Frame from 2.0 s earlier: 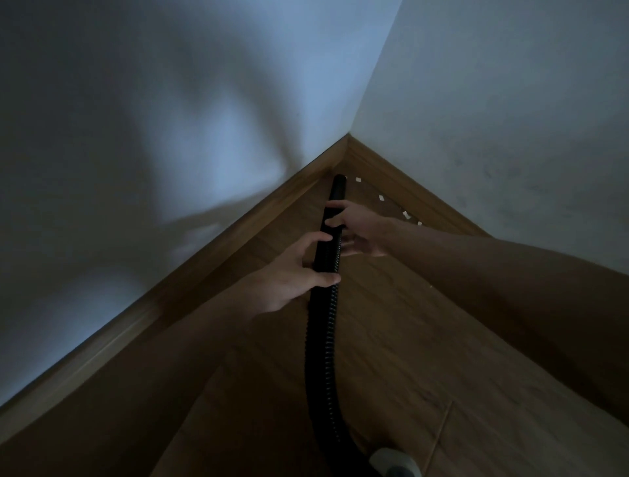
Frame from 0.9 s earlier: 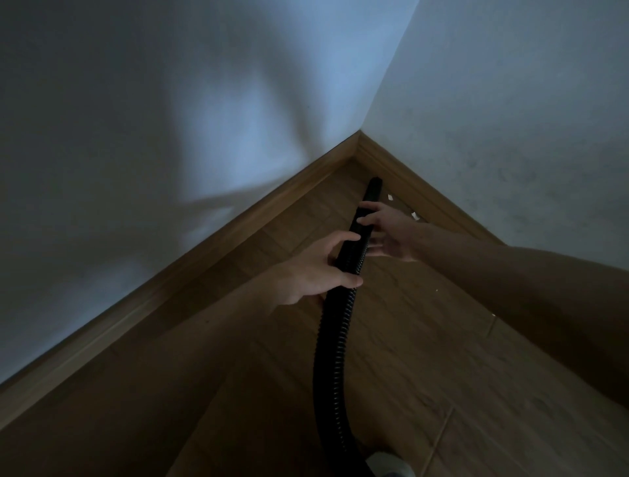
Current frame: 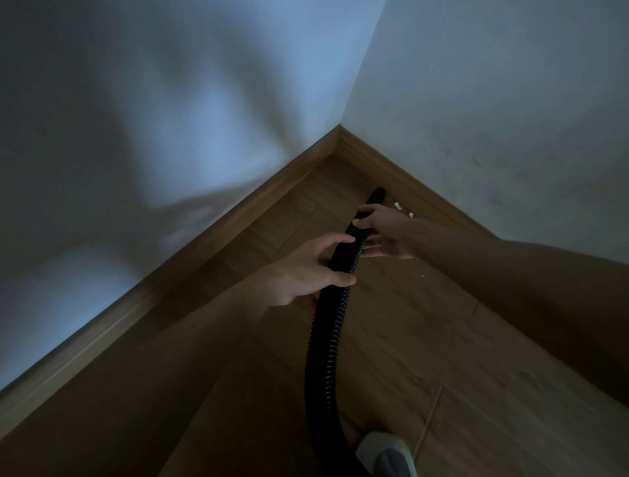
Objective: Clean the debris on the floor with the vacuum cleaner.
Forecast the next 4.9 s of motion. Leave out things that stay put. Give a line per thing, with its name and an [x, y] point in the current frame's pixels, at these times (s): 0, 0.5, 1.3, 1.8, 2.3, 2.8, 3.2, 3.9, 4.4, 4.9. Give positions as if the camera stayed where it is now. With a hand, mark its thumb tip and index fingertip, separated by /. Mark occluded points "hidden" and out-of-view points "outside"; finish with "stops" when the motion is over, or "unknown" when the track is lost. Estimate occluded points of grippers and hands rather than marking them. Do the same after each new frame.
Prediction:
black ribbed vacuum hose: [333, 300] [346, 310] [351, 330] [330, 332] [336, 334] [349, 344] [363, 351] [395, 366] [409, 372] [407, 360]
left hand: [354, 282]/[358, 241] [371, 292]/[376, 252] [382, 318]/[390, 275] [358, 319]/[366, 272] [365, 324]/[377, 278] [383, 330]/[393, 289] [401, 337]/[409, 296] [438, 352]/[439, 308] [453, 361]/[450, 313] [448, 344]/[440, 298]
right hand: [354, 228]/[353, 213] [372, 240]/[372, 226] [387, 264]/[388, 247] [357, 255]/[360, 237] [370, 260]/[373, 244] [377, 269]/[388, 252] [394, 276]/[402, 257] [422, 285]/[427, 266] [432, 288]/[439, 270] [421, 274]/[426, 254]

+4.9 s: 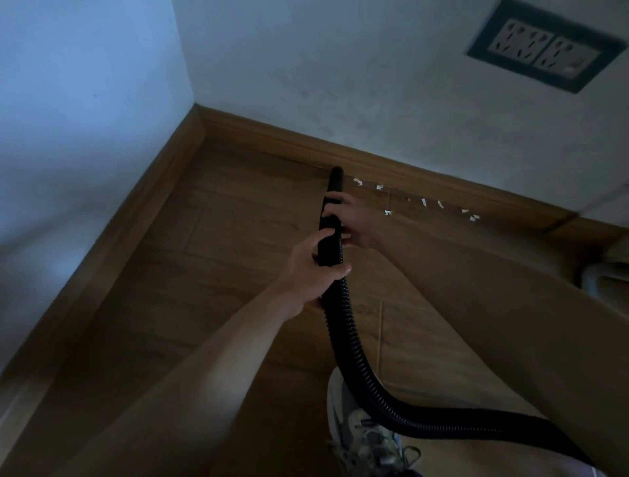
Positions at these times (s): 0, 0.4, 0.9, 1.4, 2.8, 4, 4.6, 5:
black ribbed vacuum hose: [335, 294] [353, 300] [362, 302] [351, 312] [330, 359] [359, 347] [378, 338] [394, 324]
left hand: [352, 263]/[337, 228] [374, 270]/[362, 233] [387, 277]/[379, 238] [375, 288]/[366, 247] [345, 347]/[343, 299] [386, 333]/[387, 290] [411, 324]/[412, 285] [435, 307]/[434, 276]
right hand: [321, 215]/[321, 196] [348, 220]/[350, 202] [365, 223]/[366, 206] [352, 230]/[355, 213] [319, 266]/[318, 246] [363, 264]/[363, 243] [389, 261]/[390, 239] [412, 253]/[411, 232]

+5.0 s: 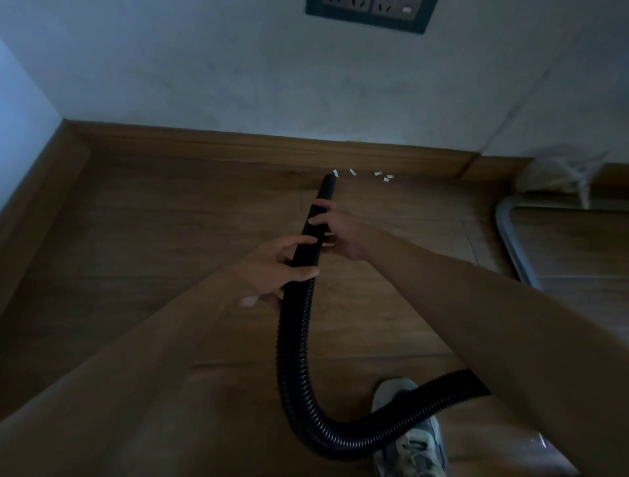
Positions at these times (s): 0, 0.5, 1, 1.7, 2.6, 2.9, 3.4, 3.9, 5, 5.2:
black ribbed vacuum hose: [297, 297] [306, 292] [324, 281] [341, 277] [358, 279] [356, 274] [344, 273] [316, 275] [251, 299] [240, 330]
left hand: [318, 270]/[320, 241] [328, 267]/[330, 239] [344, 252]/[344, 227] [366, 247]/[364, 223] [385, 249]/[387, 226] [383, 242]/[385, 220] [367, 241]/[367, 220] [335, 246]/[336, 221] [240, 274]/[237, 240] [227, 293]/[218, 251]
right hand: [308, 224]/[308, 204] [317, 223]/[315, 204] [329, 213]/[324, 195] [355, 210]/[351, 194] [380, 212]/[377, 198] [378, 208]/[376, 195] [360, 204]/[357, 190] [330, 205]/[328, 191] [223, 221]/[224, 204] [210, 232]/[214, 211]

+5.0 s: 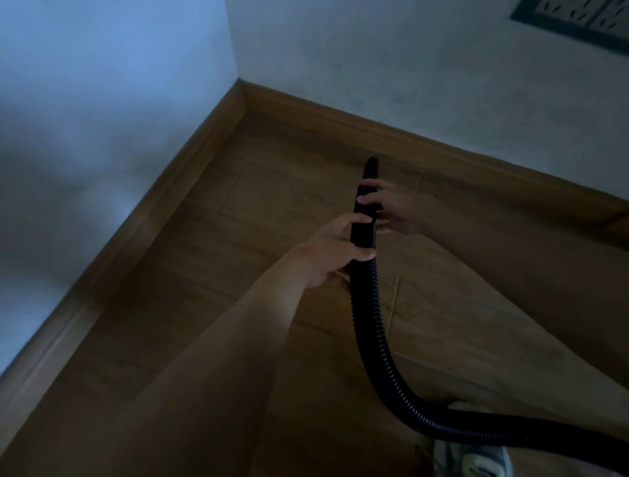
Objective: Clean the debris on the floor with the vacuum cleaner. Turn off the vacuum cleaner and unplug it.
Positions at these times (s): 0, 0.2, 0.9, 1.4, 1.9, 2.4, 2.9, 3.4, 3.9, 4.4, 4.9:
black ribbed vacuum hose: [364, 280] [355, 304] outside hidden hidden hidden hidden hidden hidden hidden hidden
left hand: [373, 255]/[374, 224] [365, 269]/[364, 230] outside/[411, 468] unknown
right hand: [355, 203]/[356, 186] [348, 210]/[351, 191] [348, 305]/[356, 226] outside unknown

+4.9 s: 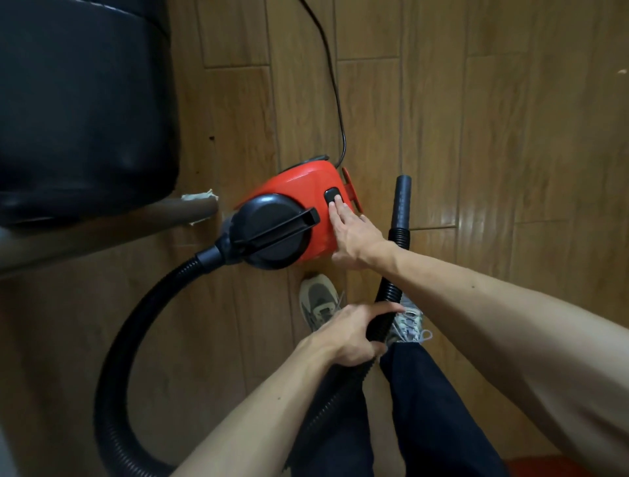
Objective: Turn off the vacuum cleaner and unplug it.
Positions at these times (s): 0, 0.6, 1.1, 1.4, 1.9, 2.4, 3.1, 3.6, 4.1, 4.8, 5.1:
black ribbed vacuum hose: [377, 329] [390, 336] [405, 343] [389, 344] [374, 319] [391, 356] [391, 356] hidden hidden hidden hidden
left hand: [383, 343]/[404, 302] [403, 352]/[421, 311] [411, 358]/[429, 316] [388, 357]/[414, 320] [369, 328]/[392, 299] [392, 307]/[373, 254] unknown
right hand: [331, 253]/[333, 201] [411, 267]/[415, 239] [424, 292]/[423, 258] [414, 297]/[420, 266] [400, 289]/[409, 264] [414, 293]/[423, 255] unknown

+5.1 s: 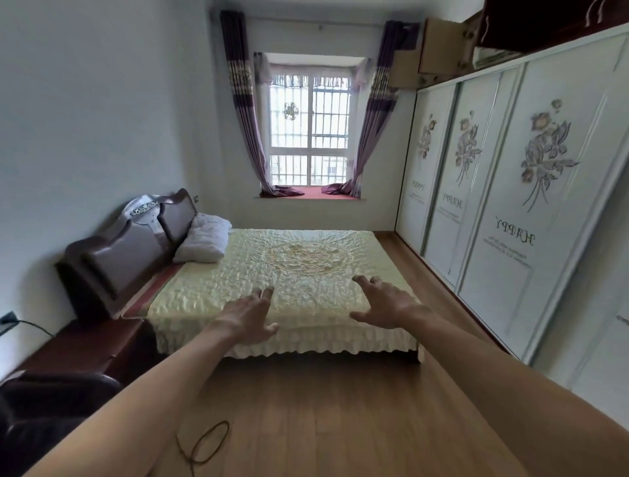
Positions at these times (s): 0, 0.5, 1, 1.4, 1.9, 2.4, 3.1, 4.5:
left hand: [281, 324]/[273, 281] [275, 271]/[268, 242] [238, 232]/[231, 212] [231, 220]/[221, 203] [210, 216]/[198, 202] [162, 223]/[146, 212] [87, 245]/[62, 238] [66, 337]/[53, 341]
right hand: [350, 314]/[354, 274] [311, 265]/[314, 239] [272, 225]/[275, 208] [263, 215]/[262, 200] [241, 209]/[236, 196] [191, 210]/[184, 199] [114, 224]/[98, 214] [17, 321]/[15, 321]

